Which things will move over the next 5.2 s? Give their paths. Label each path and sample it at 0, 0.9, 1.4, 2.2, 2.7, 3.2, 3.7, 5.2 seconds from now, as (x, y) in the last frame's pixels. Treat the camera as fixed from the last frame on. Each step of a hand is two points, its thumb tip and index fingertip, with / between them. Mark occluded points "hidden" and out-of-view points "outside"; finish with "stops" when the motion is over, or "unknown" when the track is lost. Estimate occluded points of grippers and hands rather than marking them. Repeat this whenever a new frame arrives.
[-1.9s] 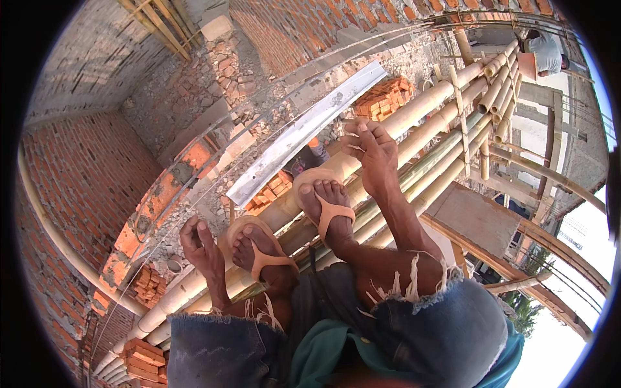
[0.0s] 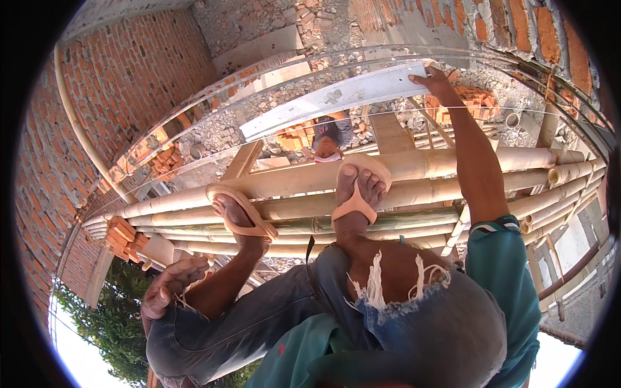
long white hollow profile board: (335, 97) (292, 142) (279, 143) (329, 126) (333, 128) (321, 136) (321, 134) (318, 131)
left hand: (275, 204)/(233, 172) (251, 151)/(251, 135) (303, 130)/(305, 122) (323, 118)/(324, 118) (325, 118)/(330, 112) (313, 119)/(314, 109) (313, 117)/(321, 108) (314, 117)/(326, 115)
right hand: (407, 78)/(416, 71) (366, 184)/(330, 167) (377, 197)/(413, 154) (429, 162)/(442, 155) (380, 178)/(409, 157) (299, 191)/(350, 158) (289, 188)/(307, 162) (344, 200)/(350, 176)

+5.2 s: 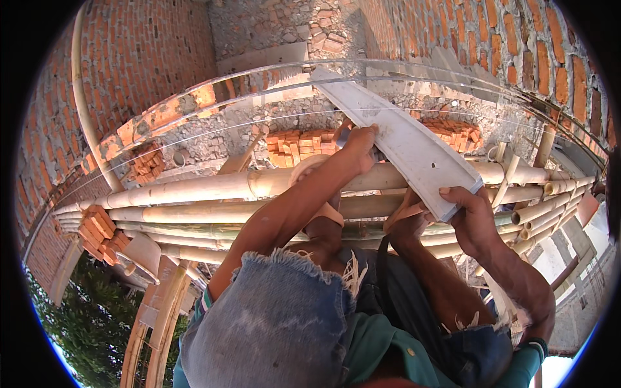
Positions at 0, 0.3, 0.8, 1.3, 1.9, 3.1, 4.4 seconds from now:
long white hollow profile board: (396, 134) (400, 143) (393, 144) (410, 142) (436, 139) (350, 118) (366, 98)
left hand: (378, 124)/(384, 125) (374, 121)/(385, 123) (367, 112)/(382, 119) (356, 104)/(371, 112) (302, 90)/(311, 98) (233, 125)/(244, 115) (209, 133)/(224, 119)
right hand: (448, 190)/(440, 173) (454, 205)/(448, 186) (436, 210)/(434, 191) (467, 206)/(457, 190) (545, 219)/(533, 190) (491, 124)/(487, 124) (466, 117)/(477, 108)

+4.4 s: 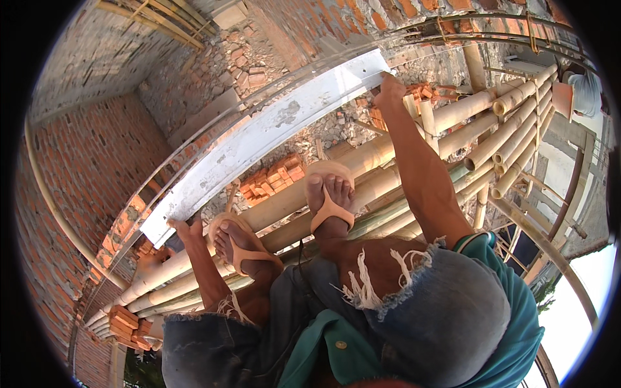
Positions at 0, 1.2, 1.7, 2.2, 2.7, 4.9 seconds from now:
long white hollow profile board: (262, 133) (259, 126) (261, 150) (251, 172) (250, 175) (259, 194)
left hand: (166, 221)/(173, 204) (165, 223)/(170, 203) (179, 225)/(183, 216) (167, 235)/(170, 225) (161, 236)/(162, 226) (156, 240)/(155, 231)
right hand: (373, 90)/(382, 74) (394, 56)/(379, 47) (382, 76)/(369, 71) (359, 83)/(354, 82) (358, 92)/(351, 89) (363, 109)/(361, 108)

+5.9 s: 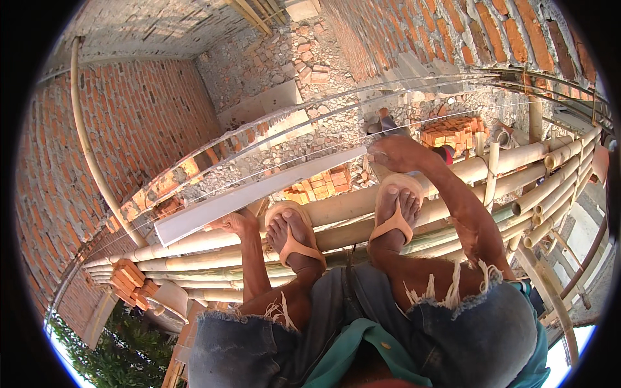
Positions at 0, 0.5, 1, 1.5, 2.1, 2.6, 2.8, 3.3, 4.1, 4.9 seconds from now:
long white hollow profile board: (262, 189) (286, 183) (307, 184) (347, 154) (339, 153) (324, 157) (330, 154) (344, 151) hidden hidden
left hand: (215, 206)/(206, 202) (272, 194)/(266, 180) (299, 194)/(298, 172) (253, 197)/(248, 191) (245, 190)/(250, 200) (250, 189)/(253, 200) (252, 190)/(253, 198) (253, 189)/(254, 195) (248, 193)/(244, 198) (251, 189)/(247, 195)
right hand: (371, 160)/(374, 153) (325, 233)/(305, 169) (320, 207)/(314, 180) (345, 179)/(345, 171) (350, 174)/(359, 157) (344, 176)/(352, 160) (344, 174)/(354, 157) (348, 172)/(359, 156) (334, 171)/(337, 161) (339, 169)/(338, 158)

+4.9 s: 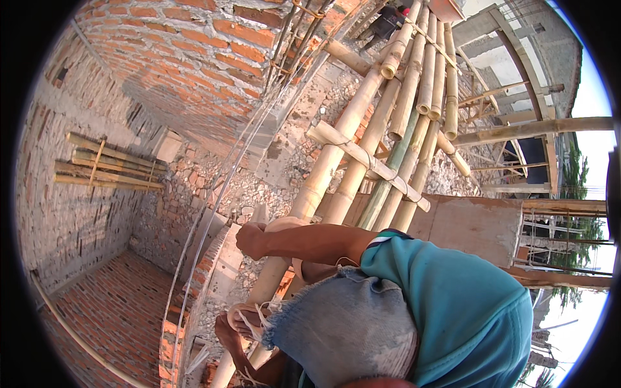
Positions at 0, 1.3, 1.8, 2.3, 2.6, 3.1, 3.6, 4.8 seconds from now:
long white hollow profile board: hidden (251, 227) (248, 235) (240, 238) (243, 232) (248, 232) (245, 238) (236, 262)
right hand: (259, 253)/(253, 246) (264, 260)/(259, 254) (266, 256)/(263, 250) (262, 255)/(260, 251) (262, 254)/(261, 250) (264, 253)/(263, 249) (267, 255)/(263, 252) (249, 243)/(244, 235)

